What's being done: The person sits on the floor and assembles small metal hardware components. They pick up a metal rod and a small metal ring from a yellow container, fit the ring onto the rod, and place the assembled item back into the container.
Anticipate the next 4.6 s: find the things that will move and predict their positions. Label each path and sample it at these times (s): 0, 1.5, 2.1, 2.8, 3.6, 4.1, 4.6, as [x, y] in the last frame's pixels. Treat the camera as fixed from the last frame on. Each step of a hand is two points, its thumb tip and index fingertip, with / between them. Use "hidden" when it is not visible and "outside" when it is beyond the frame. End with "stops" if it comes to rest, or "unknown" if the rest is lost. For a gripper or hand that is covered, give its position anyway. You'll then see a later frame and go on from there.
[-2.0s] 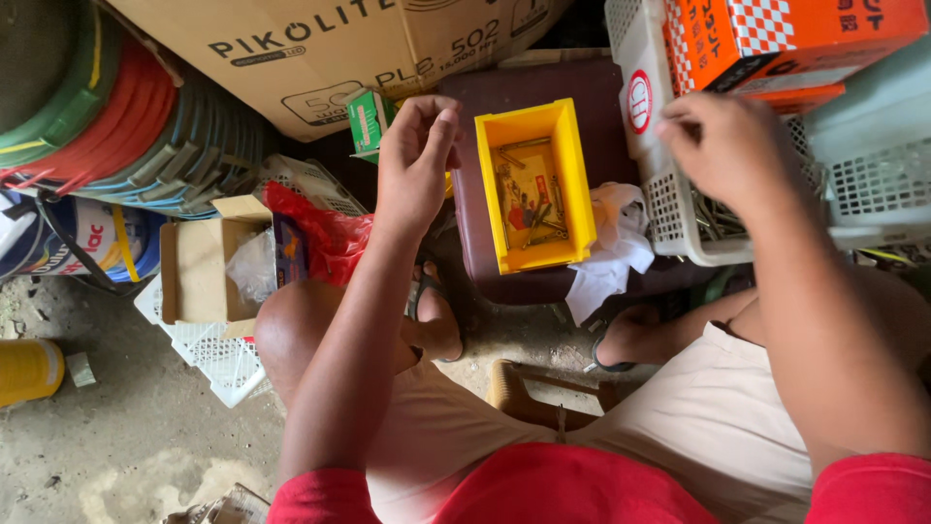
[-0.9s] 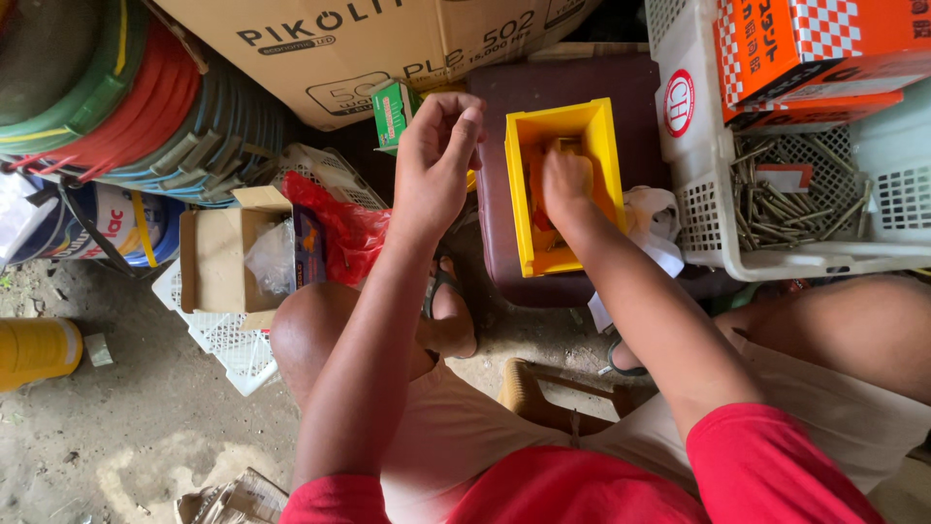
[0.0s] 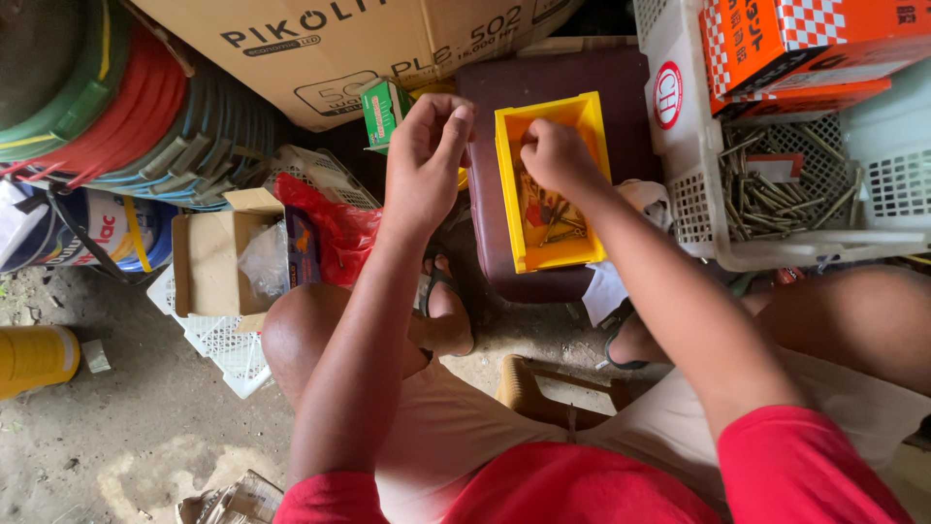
long metal rod: hidden [540, 170] [494, 100] [497, 99] [496, 97] [478, 86] [485, 90]
left hand: [464, 111]/[472, 117] [527, 179]/[534, 167] [487, 150]/[489, 142] [491, 149]/[493, 136] [487, 145]/[489, 134] [479, 135]/[478, 123] [482, 139]/[485, 128]
right hand: [533, 145]/[529, 148] [557, 158]/[555, 155] [559, 150]/[569, 154] [580, 185]/[578, 202] [559, 188]/[560, 205] [532, 167]/[530, 151] [549, 226]/[548, 235]

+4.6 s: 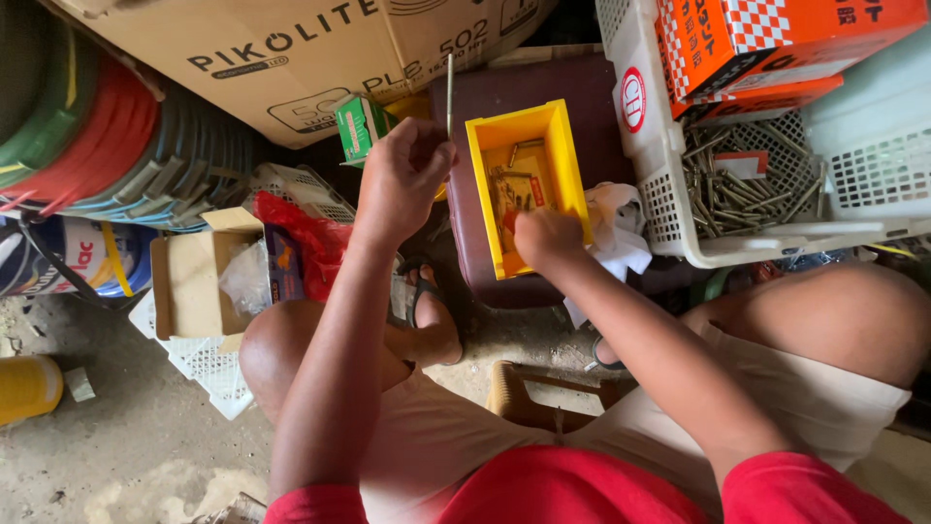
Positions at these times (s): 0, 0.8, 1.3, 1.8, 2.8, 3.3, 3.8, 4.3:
long metal rod: [449, 99] [462, 117] [530, 164] [535, 166] [557, 181] [544, 180] [498, 181] [518, 176]
small metal ring: hidden [500, 149] [572, 153] [573, 154] hidden hidden hidden hidden
left hand: [449, 147]/[452, 136] [438, 154]/[449, 143] [488, 174]/[503, 165] [495, 176]/[508, 168] [532, 202]/[552, 174] [531, 193]/[545, 183] [488, 164]/[500, 172] [465, 145]/[472, 146]
right hand: [526, 229]/[527, 238] [505, 159]/[520, 160] [589, 140]/[616, 182] [580, 137]/[620, 174] [566, 127]/[596, 178] [547, 138]/[569, 177] [510, 162]/[516, 187] [528, 194]/[534, 196]

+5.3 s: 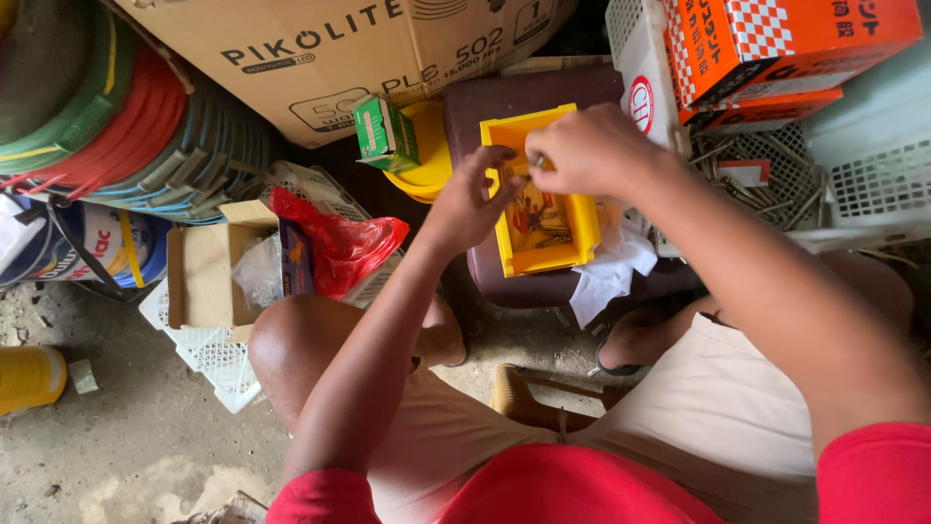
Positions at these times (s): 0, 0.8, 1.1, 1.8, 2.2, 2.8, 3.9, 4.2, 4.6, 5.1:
long metal rod: [534, 163] [473, 119] [482, 128] [552, 148] [560, 150] [543, 162] [513, 155] [528, 166] [536, 172] [538, 178]
small metal ring: hidden hidden hidden [590, 113] [599, 115] [554, 150] [529, 139] [547, 152] [559, 159] [559, 167]
left hand: [522, 175]/[515, 152] [466, 137]/[477, 137] [470, 147]/[486, 149] [518, 172]/[532, 183] [527, 169]/[538, 184] [535, 175]/[549, 176] [498, 166]/[518, 175] [512, 176]/[527, 183] [514, 180]/[527, 191] [517, 181]/[526, 196]
right hand: [536, 174]/[545, 165] [546, 214]/[552, 228] [542, 214]/[550, 224] [594, 117]/[587, 113] [602, 119]/[595, 115] [545, 161]/[540, 154] [565, 177]/[540, 170] [576, 146]/[567, 142] [565, 165]/[562, 151] [569, 166]/[563, 156]

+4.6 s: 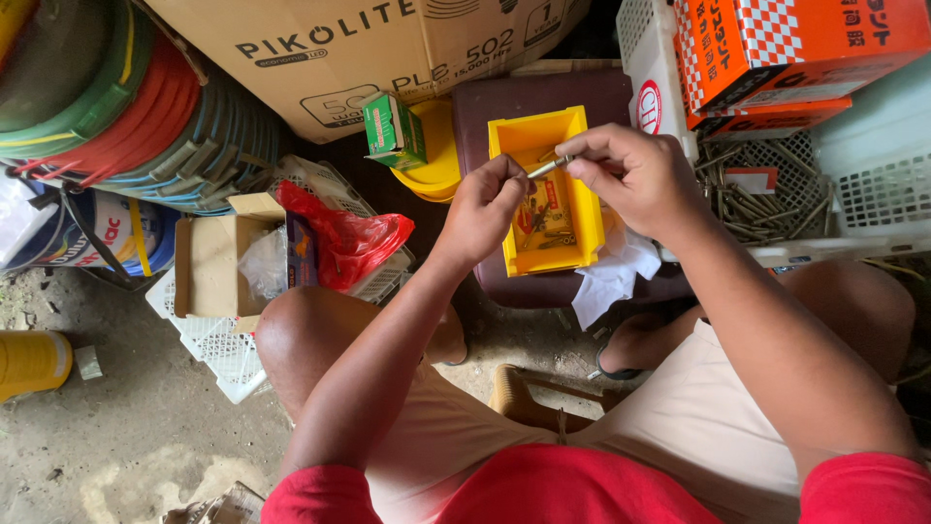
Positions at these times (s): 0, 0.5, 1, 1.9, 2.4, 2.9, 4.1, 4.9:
long metal rod: [541, 170] [543, 176] [545, 177] [550, 178] [554, 189] [545, 178] [490, 148] [507, 149]
small metal ring: [564, 159] [565, 166] [567, 168] [573, 171] [578, 183] [565, 172] [510, 133] [520, 138]
left hand: [520, 179]/[532, 189] [523, 180]/[531, 195] [524, 183]/[535, 196] [527, 188]/[534, 202] [535, 198]/[539, 207] [523, 183]/[529, 199] [474, 160]/[492, 168] [495, 151]/[506, 172]
right hand: [570, 164]/[568, 150] [574, 165]/[568, 155] [571, 166]/[569, 158] [580, 169]/[577, 163] [581, 163]/[587, 194] [576, 175]/[569, 164] [555, 247]/[555, 239] [547, 181]/[539, 179]

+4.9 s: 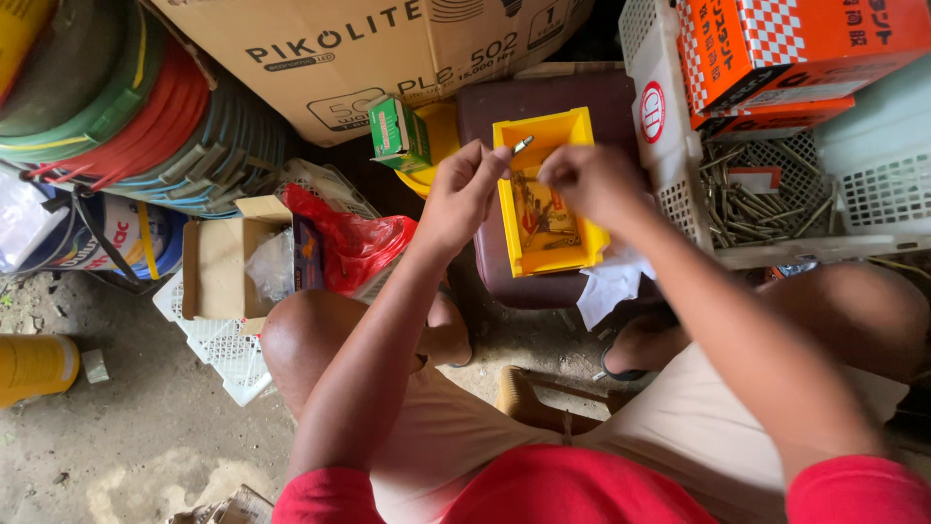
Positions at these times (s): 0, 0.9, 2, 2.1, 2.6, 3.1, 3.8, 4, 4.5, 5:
long metal rod: [514, 151] [563, 194] [552, 172] [557, 176] [572, 186] [580, 185] [580, 188] [584, 190] [576, 192] [575, 183]
small metal nut: hidden [578, 193] [569, 164] [573, 169] [588, 182] [596, 179] [598, 184] [603, 188] [600, 187] [600, 176]
left hand: [501, 154]/[512, 174] [557, 190]/[547, 213] [543, 174]/[545, 198] [546, 178]/[546, 201] [558, 185]/[552, 211] [568, 184]/[556, 218] [562, 186]/[554, 219] [566, 189]/[555, 225] [569, 195]/[559, 216] [564, 183]/[559, 213]
right hand: [552, 184]/[543, 182] [580, 195]/[581, 207] [616, 153]/[599, 151] [612, 159]/[589, 152] [594, 183]/[594, 172] [598, 179]/[603, 170] [596, 186]/[606, 179] [599, 190]/[605, 184] [603, 176]/[607, 185] [607, 178]/[608, 162]

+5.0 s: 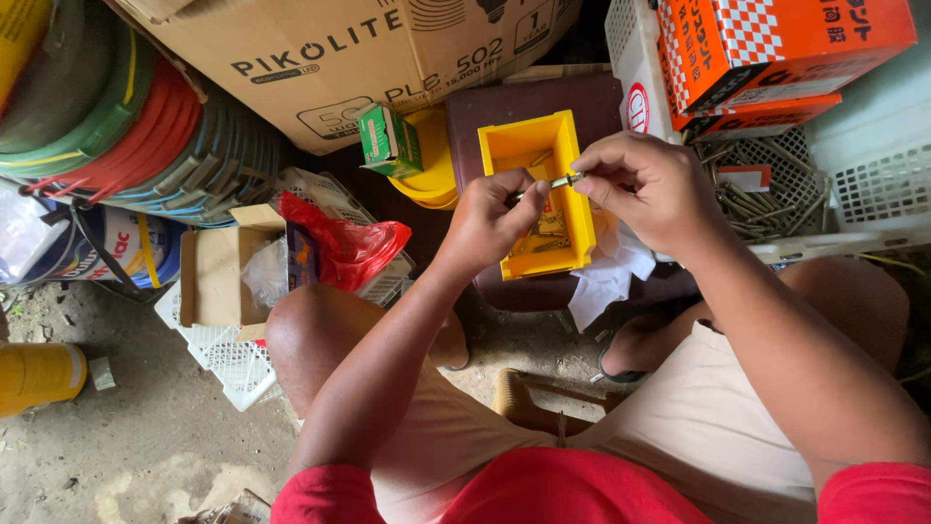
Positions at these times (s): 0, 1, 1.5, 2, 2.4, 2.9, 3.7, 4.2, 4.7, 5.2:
long metal rod: [550, 185] [553, 201] [553, 194] [555, 193] [556, 196] [558, 198] [560, 189] [566, 190] [654, 172] [715, 191]
small metal nut: [573, 178] [581, 197] [578, 188] [579, 188] [583, 190] [580, 194] [584, 185] [590, 185] [687, 161] hidden
left hand: [540, 186]/[536, 215] [550, 204]/[539, 215] [548, 197]/[539, 208] [549, 199]/[538, 207] [551, 198]/[538, 207] [555, 201]/[542, 211] [553, 195]/[541, 207] [560, 193]/[547, 208] [643, 195]/[643, 182] [550, 160]/[544, 135]
right hand: [581, 179]/[581, 164] [583, 168]/[602, 218] [583, 183]/[590, 187] [585, 192]/[588, 184] [591, 172]/[592, 189] [583, 180]/[598, 204] [591, 185]/[592, 178] [587, 199]/[598, 182] [666, 173]/[665, 153] [715, 159]/[718, 151]

